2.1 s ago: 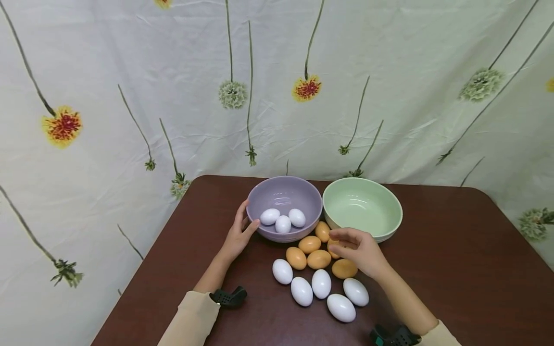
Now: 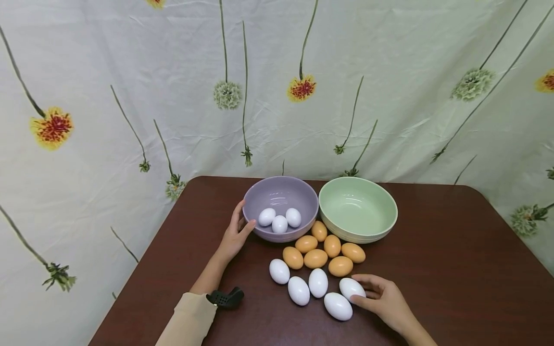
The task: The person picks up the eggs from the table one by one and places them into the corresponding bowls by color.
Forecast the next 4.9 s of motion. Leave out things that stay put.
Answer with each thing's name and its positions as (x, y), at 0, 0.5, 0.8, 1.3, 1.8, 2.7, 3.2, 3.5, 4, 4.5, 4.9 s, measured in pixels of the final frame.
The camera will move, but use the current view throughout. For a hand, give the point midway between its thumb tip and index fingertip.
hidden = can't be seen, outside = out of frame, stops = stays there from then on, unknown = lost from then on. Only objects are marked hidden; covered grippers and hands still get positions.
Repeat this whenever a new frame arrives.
white egg: (352, 289) (354, 287) (353, 280) (345, 263) (332, 244) (313, 224) (298, 216) (292, 210) (281, 202) (276, 199) (276, 200)
right hand: (339, 286) (341, 282) (341, 277) (333, 260) (321, 242) (301, 221) (287, 214) (279, 209) (269, 200) (264, 196) (264, 199)

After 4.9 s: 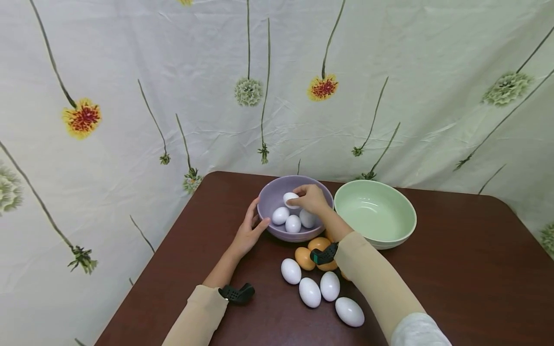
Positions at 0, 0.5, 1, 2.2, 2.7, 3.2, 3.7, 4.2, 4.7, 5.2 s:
right hand: (279, 197) (280, 204) (280, 206) (290, 196) (296, 207) (304, 223) (318, 244) (327, 274) (333, 292) (336, 301)

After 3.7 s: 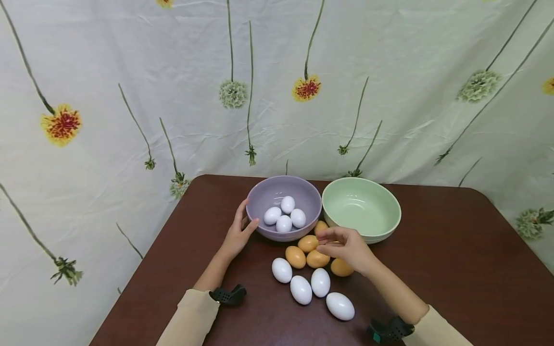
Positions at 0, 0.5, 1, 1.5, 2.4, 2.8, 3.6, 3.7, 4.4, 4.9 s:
white egg: (340, 307) (340, 307) (340, 307) (340, 306) (341, 305) (341, 299) (337, 263) (336, 258) (323, 234) (314, 223)
right hand: (306, 242) (316, 271) (322, 288) (325, 297) (326, 301) (326, 294) (323, 260) (322, 254) (309, 233) (299, 220)

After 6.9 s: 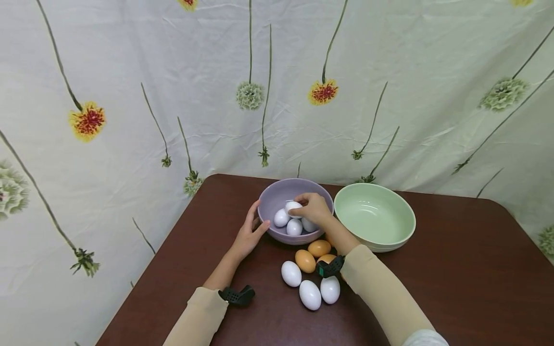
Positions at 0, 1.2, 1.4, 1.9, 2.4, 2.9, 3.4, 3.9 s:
right hand: (280, 206) (281, 211) (281, 204) (285, 200) (299, 214) (309, 229) (313, 251) (318, 269)

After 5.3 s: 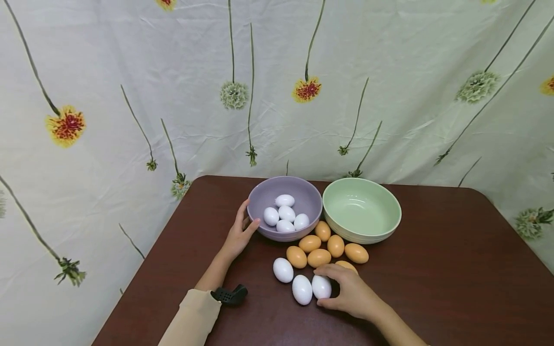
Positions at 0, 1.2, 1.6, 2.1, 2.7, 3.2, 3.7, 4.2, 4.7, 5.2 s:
white egg: (321, 286) (313, 247) (306, 235) (297, 220) (296, 206) (293, 203) (294, 206) (292, 211) (291, 212) (293, 206)
right hand: (304, 287) (296, 246) (290, 234) (282, 220) (280, 205) (277, 200) (278, 205) (277, 212) (277, 214) (277, 203)

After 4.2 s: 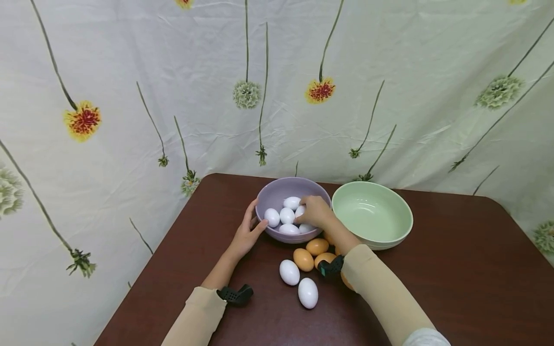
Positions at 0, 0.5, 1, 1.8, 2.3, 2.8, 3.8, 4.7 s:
right hand: (285, 213) (285, 215) (286, 204) (291, 207) (293, 227) (291, 250) (293, 287) (292, 294)

